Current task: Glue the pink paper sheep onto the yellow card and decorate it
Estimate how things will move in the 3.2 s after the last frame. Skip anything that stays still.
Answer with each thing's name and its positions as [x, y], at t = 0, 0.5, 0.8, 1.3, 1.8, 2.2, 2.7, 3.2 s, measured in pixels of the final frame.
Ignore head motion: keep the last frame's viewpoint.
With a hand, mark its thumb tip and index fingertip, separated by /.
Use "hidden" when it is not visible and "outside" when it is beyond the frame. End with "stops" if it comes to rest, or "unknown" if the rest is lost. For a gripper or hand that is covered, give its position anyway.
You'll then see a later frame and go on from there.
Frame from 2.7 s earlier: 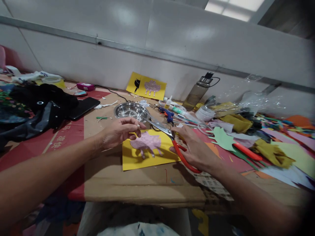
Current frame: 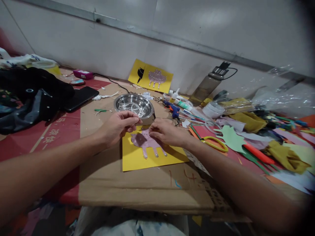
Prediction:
small strip of pearl beads: [140, 121] [140, 121] [140, 120] [141, 119] [149, 128] [151, 131] [152, 132] [147, 128]
left hand: [141, 120]/[138, 120] [141, 120]/[138, 120] [141, 119]/[138, 120] [141, 119]/[139, 120] [148, 130]/[149, 127] [152, 135]/[152, 133] [154, 134]/[151, 131] [150, 130]/[145, 130]
right hand: [150, 132]/[150, 135] [149, 131]/[149, 134] [149, 133]/[148, 135] [150, 135]/[147, 138] [157, 126]/[154, 123] [153, 132]/[152, 133] [154, 133]/[156, 135] [168, 133]/[170, 125]

